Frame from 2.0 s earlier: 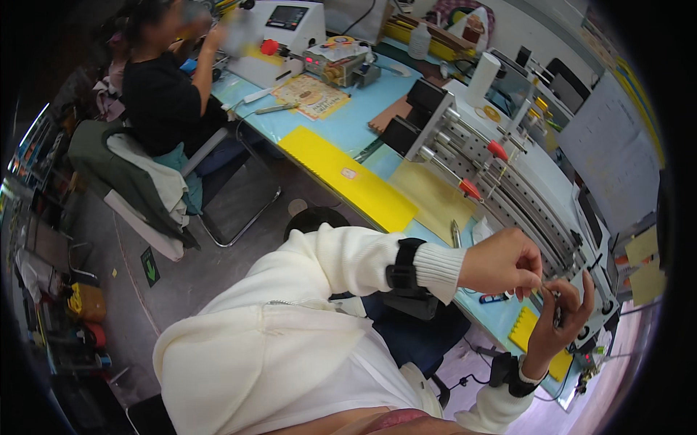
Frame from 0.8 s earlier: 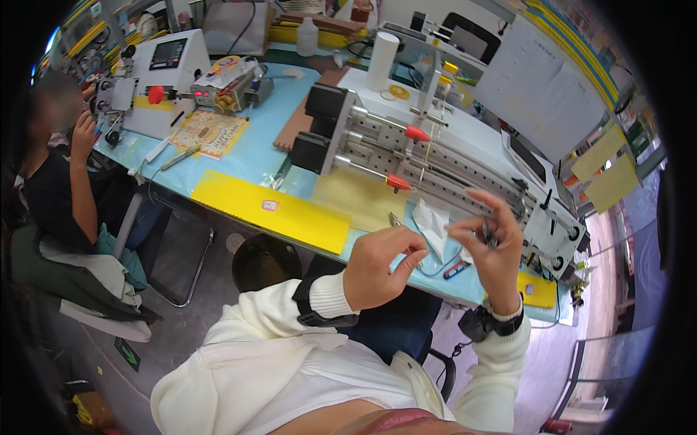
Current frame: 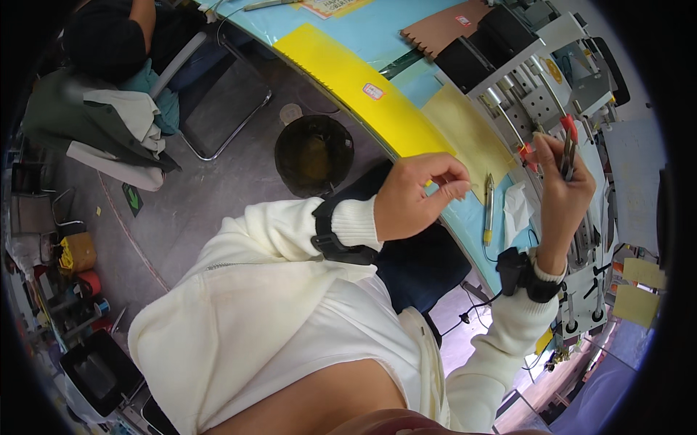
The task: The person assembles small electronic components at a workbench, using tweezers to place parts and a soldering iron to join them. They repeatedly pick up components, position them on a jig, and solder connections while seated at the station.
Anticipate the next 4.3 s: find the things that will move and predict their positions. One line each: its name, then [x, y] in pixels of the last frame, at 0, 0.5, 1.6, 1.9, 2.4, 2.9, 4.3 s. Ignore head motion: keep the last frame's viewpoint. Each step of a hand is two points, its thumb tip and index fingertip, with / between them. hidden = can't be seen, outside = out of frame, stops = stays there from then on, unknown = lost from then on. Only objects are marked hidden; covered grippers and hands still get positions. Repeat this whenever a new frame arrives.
blue-handled thread snips: [567, 156] [438, 149] [466, 185] [468, 202] [453, 201] [443, 253] [563, 324]
thin wire: [503, 161] [369, 118] hidden hidden hidden hidden hidden
left hand: [460, 186]/[458, 181] [330, 97]/[328, 97] [416, 159]/[420, 152] [430, 170]/[441, 164] [434, 170]/[433, 171] [522, 217]/[527, 208] [567, 288]/[573, 283]
right hand: [536, 144]/[534, 140] [414, 142]/[413, 144] [431, 170]/[428, 164] [437, 183]/[436, 174] [428, 187]/[425, 184] [434, 251]/[433, 244] [552, 310]/[575, 309]

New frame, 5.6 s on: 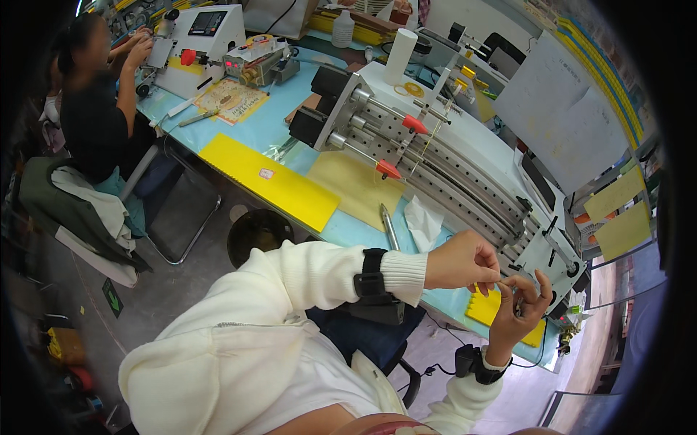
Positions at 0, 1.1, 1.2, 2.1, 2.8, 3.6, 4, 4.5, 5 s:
blue-handled thread snips: [518, 304] [470, 207] [444, 194] [375, 241] [415, 198] [296, 194] [254, 216] [344, 238] [450, 300]
thin wire: [499, 279] [413, 235] [400, 222] [342, 227] [364, 223] [263, 191] [246, 186] hidden hidden
left hand: [497, 277]/[493, 282] [381, 264]/[379, 262] [373, 251]/[372, 251] [270, 198]/[272, 199] [327, 257]/[326, 262] [246, 189]/[243, 192] [247, 191]/[246, 192] [243, 190]/[241, 182] [235, 198]/[247, 183]
right hand: [502, 284]/[534, 272] [440, 205]/[447, 190] [425, 192]/[430, 181] [357, 232]/[353, 224] [393, 194]/[394, 192] [283, 197]/[285, 192] [268, 214]/[257, 203] [328, 240]/[318, 219] [429, 290]/[432, 274]

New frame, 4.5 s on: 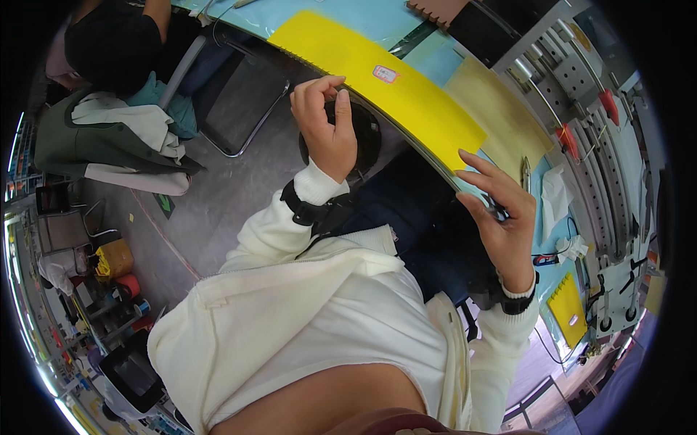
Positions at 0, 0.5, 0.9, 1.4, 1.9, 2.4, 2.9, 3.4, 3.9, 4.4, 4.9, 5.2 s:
blue-handled thread snips: [493, 206] [551, 300] [569, 344] [556, 355] [566, 348] [579, 338] [593, 322] [593, 319] [595, 316] [583, 324] [582, 325] [568, 312]
thin wire: hidden hidden hidden hidden hidden [571, 324] [584, 298] [586, 286] [584, 284] [583, 286] [582, 287] [573, 291]
left hand: [346, 94]/[342, 82] [329, 100]/[348, 82] [482, 123]/[506, 106] [552, 315]/[562, 314] [544, 297]/[556, 301] [551, 311]/[561, 308] [583, 295]/[583, 291] [582, 284]/[581, 283] [579, 284]/[578, 284] [577, 282]/[576, 282] [576, 282]/[574, 283] [574, 287]/[572, 286]
right hand: [468, 196]/[466, 168] [537, 278]/[547, 263] [570, 323]/[574, 315] [560, 345]/[567, 346] [567, 343]/[577, 348] [573, 330]/[588, 326] [588, 303]/[601, 298] [585, 292]/[612, 294] [587, 291]/[610, 285] [584, 293]/[622, 297] [580, 296]/[621, 300] [573, 300]/[612, 288]

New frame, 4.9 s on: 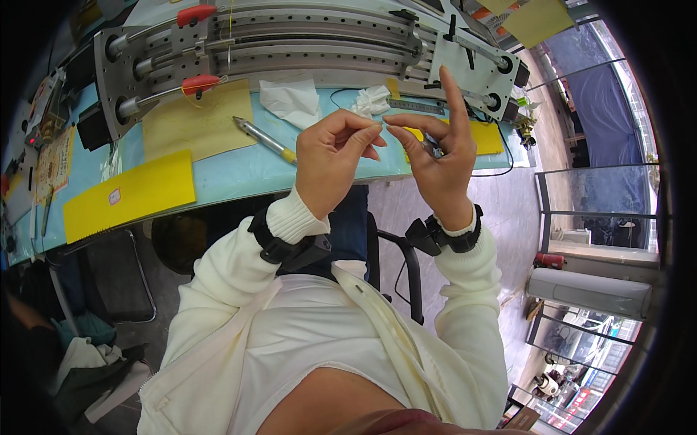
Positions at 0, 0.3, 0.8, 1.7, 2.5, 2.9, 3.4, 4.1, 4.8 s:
blue-handled thread snips: [431, 142] [413, 151] [462, 87] [302, 64] [451, 136] [484, 118] [482, 125] [509, 169] [500, 151]
thin wire: [382, 123] [389, 135] [376, 78] [269, 101] [403, 123] [431, 98] hidden hidden hidden
left hand: [374, 128]/[377, 130] [381, 132]/[382, 134] [299, 82]/[307, 81] [270, 141]/[273, 139] [382, 135]/[376, 132] [392, 118]/[387, 97] [357, 104]/[352, 88] [414, 160]/[422, 151] [398, 161]/[421, 152]
right hand: [394, 129]/[440, 71] [413, 136]/[420, 79] [462, 90]/[454, 44] [281, 72]/[264, 46] [428, 131]/[451, 85] [464, 106]/[487, 87] [464, 107]/[487, 92] [500, 159]/[508, 157] [496, 153]/[512, 143]

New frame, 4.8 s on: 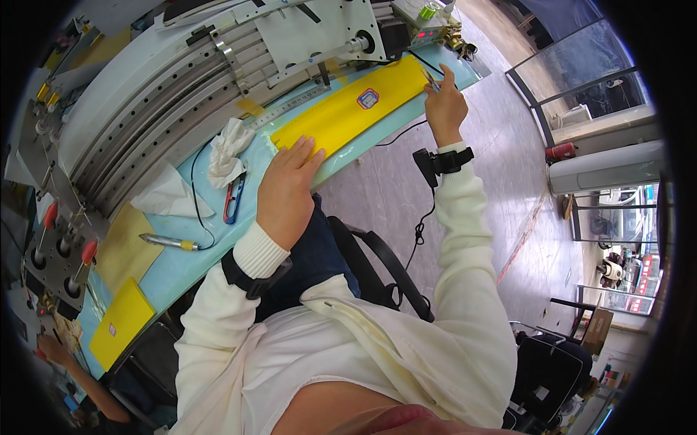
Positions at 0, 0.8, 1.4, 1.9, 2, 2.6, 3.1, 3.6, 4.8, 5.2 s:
blue-handled thread snips: [432, 83] [349, 127] [266, 189] outside outside [138, 159] [91, 135] [177, 182] [330, 15] [367, 32]
thin wire: hidden [313, 149] [231, 173] [149, 103] [146, 99] [95, 207] [80, 192] [141, 185] [254, 40] hidden
left hand: [299, 177]/[319, 152] [312, 158]/[314, 148] [221, 180]/[232, 174] [83, 212]/[92, 191] [76, 208]/[84, 188] [76, 244]/[78, 231] [90, 225]/[83, 218] [144, 196]/[147, 183] [204, 95]/[191, 65] [106, 198]/[91, 185]
right hand: [430, 87]/[441, 66] [309, 146]/[315, 104] [274, 158]/[208, 139] [264, 5]/outside [265, 3]/outside [133, 165]/[107, 159] [82, 167]/[74, 154] [166, 162]/[91, 149] [298, 16]/outside [332, 27]/outside

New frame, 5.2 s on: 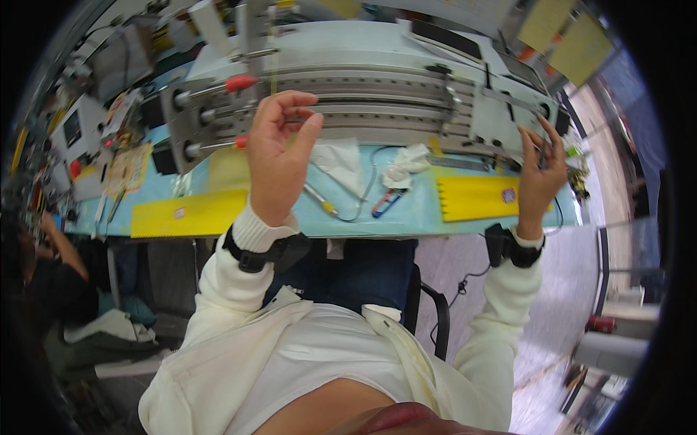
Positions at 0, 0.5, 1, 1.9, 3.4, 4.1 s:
blue-handled thread snips: [542, 153] [460, 118] [315, 95] [359, 51] [326, 104] [372, 165]
left hand: [319, 120]/[312, 99] [306, 111]/[307, 128] [285, 162]/[280, 175] [269, 108]/[266, 108] [289, 153]/[302, 149] [260, 124]/[250, 131]
right hand: [525, 135]/[538, 119] [433, 106]/[424, 95] [284, 108]/[297, 93] [324, 51]/[331, 42] [308, 119]/[313, 110] [335, 155]/[342, 152]

